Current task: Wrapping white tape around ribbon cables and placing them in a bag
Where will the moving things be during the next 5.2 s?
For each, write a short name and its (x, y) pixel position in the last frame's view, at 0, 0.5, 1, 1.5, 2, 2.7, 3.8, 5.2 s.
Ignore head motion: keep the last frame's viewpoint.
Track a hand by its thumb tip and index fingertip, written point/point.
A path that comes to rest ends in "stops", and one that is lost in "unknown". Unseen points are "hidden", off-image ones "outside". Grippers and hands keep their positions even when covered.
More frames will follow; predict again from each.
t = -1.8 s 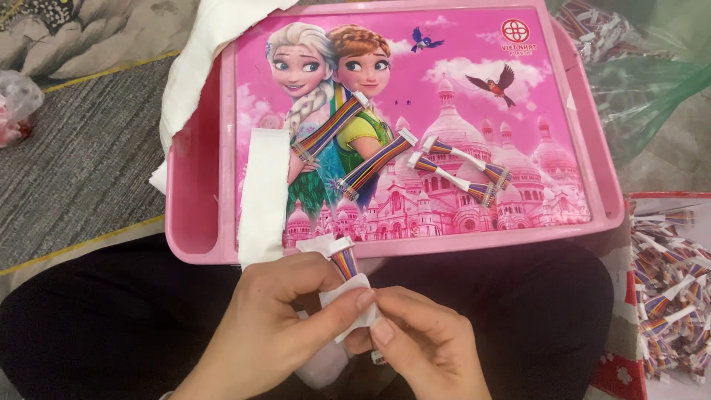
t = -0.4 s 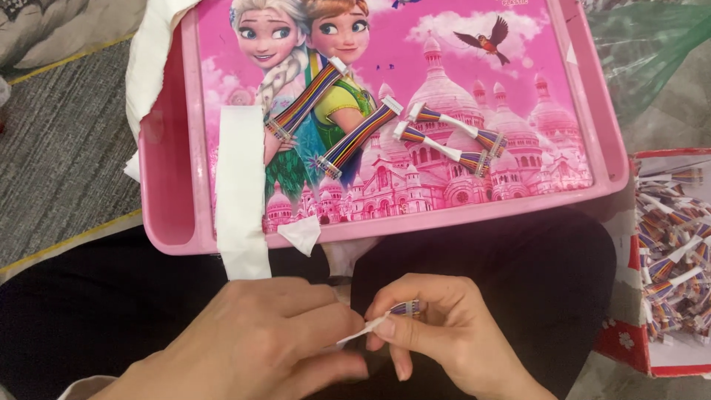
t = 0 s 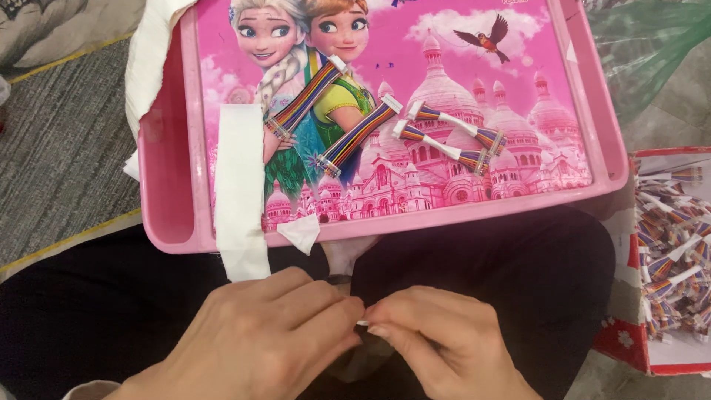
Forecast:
rainbow ribbon cable: (362, 323) (360, 320) (451, 152) stops
rainbow ribbon cable: (358, 136) (358, 136) (366, 147) (347, 300) (331, 304) (337, 297) (374, 229) (323, 282)
piece of white tape: (362, 323) (362, 321) (451, 150) stops
left hand: (346, 339)/(351, 316) (364, 326)/(346, 316) (355, 168)/(356, 149) (327, 283)/(332, 223) (314, 283)/(327, 250) (220, 273)/(212, 260) (251, 291)/(249, 270) (318, 294)/(309, 306)
right hand: (376, 336)/(369, 326) (378, 327)/(373, 305) (488, 180)/(482, 130) (375, 280)/(349, 300) (341, 314)/(311, 338) (347, 311)/(331, 317) (378, 242)/(361, 235) (337, 306)/(321, 281)

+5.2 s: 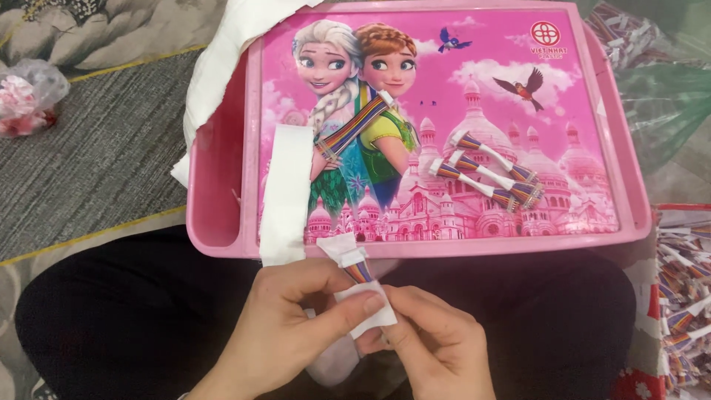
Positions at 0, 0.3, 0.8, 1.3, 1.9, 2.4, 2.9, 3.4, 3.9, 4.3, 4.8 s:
rainbow ribbon cable: (366, 298) (365, 290) (367, 320) (383, 321) (381, 309) (402, 304) (500, 167) stops
rainbow ribbon cable: (354, 124) (354, 124) (354, 124) (354, 124) (354, 124) (354, 124) (378, 162) (371, 303) (355, 320) (368, 301) (408, 251)
piece of white tape: (366, 309) (360, 298) (371, 297) (377, 322) (381, 309) (402, 304) (500, 167) stops
left hand: (371, 308)/(360, 320) (367, 301)/(352, 311) (352, 363)/(380, 321) (372, 348)/(369, 336) (370, 336)/(377, 303) (402, 306)/(397, 294) (388, 157)/(407, 109) (367, 281)/(382, 257) (262, 297)/(262, 279) (258, 259)/(255, 252) (267, 272)/(260, 263)
right hand: (383, 322)/(367, 296) (386, 321)/(378, 292) (393, 340)/(396, 326) (397, 335)/(385, 320) (403, 320)/(392, 304) (425, 312)/(418, 296) (510, 215)/(526, 163) (377, 315)/(345, 330) (359, 334)/(345, 345) (374, 311)/(358, 315) (416, 266)/(399, 255)

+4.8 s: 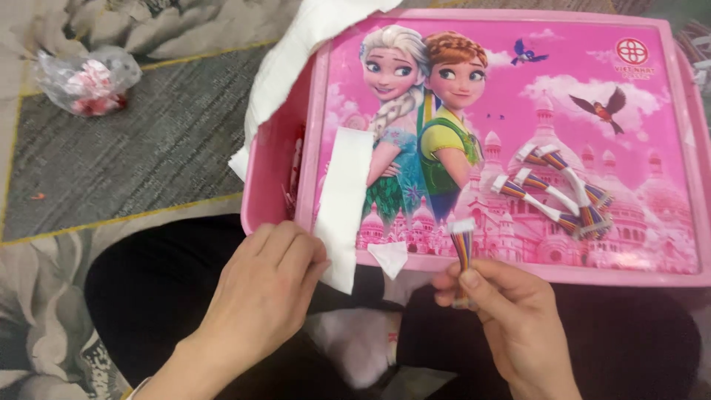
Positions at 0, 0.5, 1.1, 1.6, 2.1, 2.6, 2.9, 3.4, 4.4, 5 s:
rainbow ribbon cable: (463, 263) (449, 280) (435, 326) (461, 290) (381, 312) (409, 332) (432, 352) (506, 391) (548, 347) (575, 236)
bunch of taped ribbon cables: (552, 194) (552, 194) (552, 194) (552, 194) (552, 194) (552, 194) (552, 194) (552, 194) (552, 194) (565, 183)
piece of white tape: hidden (373, 362) (384, 342) (367, 313) (384, 315) (402, 327) (418, 317) (462, 377) (503, 334) hidden
left hand: (324, 269)/(318, 260) (353, 388)/(340, 387) (385, 372)/(361, 358) (354, 329)/(356, 324) (389, 322)/(383, 328) (414, 298)/(404, 299) (406, 366)/(431, 338) outside/(457, 388) (492, 339)/(500, 317) (482, 241)/(493, 209)
right hand: (472, 281)/(452, 266) (455, 295)/(430, 287) (445, 335)/(416, 329) (469, 301)/(452, 289) (404, 332)/(391, 301) (422, 348)/(421, 339) (433, 366)/(435, 357) (474, 384)/(470, 377) (512, 354)/(504, 331) (570, 222)/(558, 186)

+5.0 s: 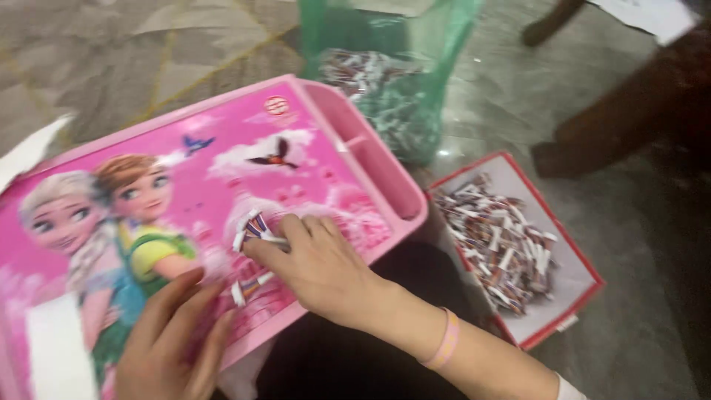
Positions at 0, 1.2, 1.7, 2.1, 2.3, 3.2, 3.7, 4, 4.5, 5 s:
clear zip bag: (367, 80) (365, 74) (375, 34) (447, 86) (322, 262) outside outside outside outside outside
right hand: (284, 261)/(259, 239) (347, 68)/(352, 76) (366, 41)/(402, 23) (494, 68)/(496, 23) (414, 259)/(413, 267) outside outside outside outside outside

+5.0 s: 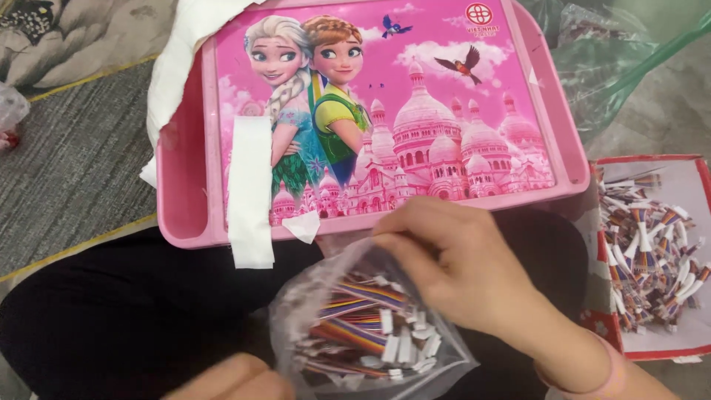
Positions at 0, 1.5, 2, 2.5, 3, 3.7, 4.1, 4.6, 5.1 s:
clear zip bag: (364, 322) (369, 315) (439, 279) (443, 273) (448, 271) (462, 279) (464, 285) (442, 289) (425, 285)
handful of rainbow ribbon cables: hidden hidden (383, 165) (390, 112) (386, 104) (374, 94) stops
handful of rainbow ribbon cables: hidden hidden hidden (435, 273) (440, 271) (468, 288) (474, 295) (467, 312) (459, 311)
left hand: (290, 389)/outside (341, 369)/(370, 258) (373, 207)/(372, 173) (391, 122)/(364, 96) (373, 108)/(337, 54) (443, 310)/(431, 235) (466, 330)/(446, 263) (449, 343)/(460, 280) (449, 323)/(455, 290)
right hand: (389, 245)/(381, 242) (426, 393)/(408, 294) (534, 356)/(476, 277) (510, 327)/(472, 266) (513, 331)/(476, 261) (525, 353)/(477, 267) (497, 358)/(506, 245) (480, 355)/(527, 248) (466, 335)/(484, 254)

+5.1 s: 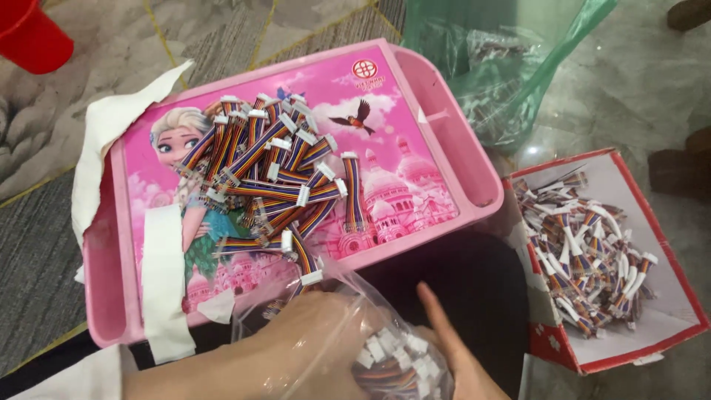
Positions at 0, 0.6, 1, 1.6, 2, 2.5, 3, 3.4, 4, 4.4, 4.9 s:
clear zip bag: (355, 344) (352, 349) (348, 343) (342, 324) (347, 336) hidden hidden hidden outside outside outside
handful of rainbow ribbon cables: (394, 364) (384, 368) (381, 366) (318, 237) (315, 201) (338, 152) (343, 172) (352, 172) stops
left hand: (367, 390)/(376, 349) (382, 373)/(361, 351) (372, 376)/(365, 340) (304, 273)/(281, 241) (298, 225)/(310, 206) (327, 152)/(340, 123) (355, 150)/(350, 85) (293, 314)/(294, 290) outside outside outside/(303, 386)
right hand: (407, 388)/(424, 291) outside/(417, 294) outside/(431, 288) (388, 393)/(391, 305) outside/(391, 325) unknown

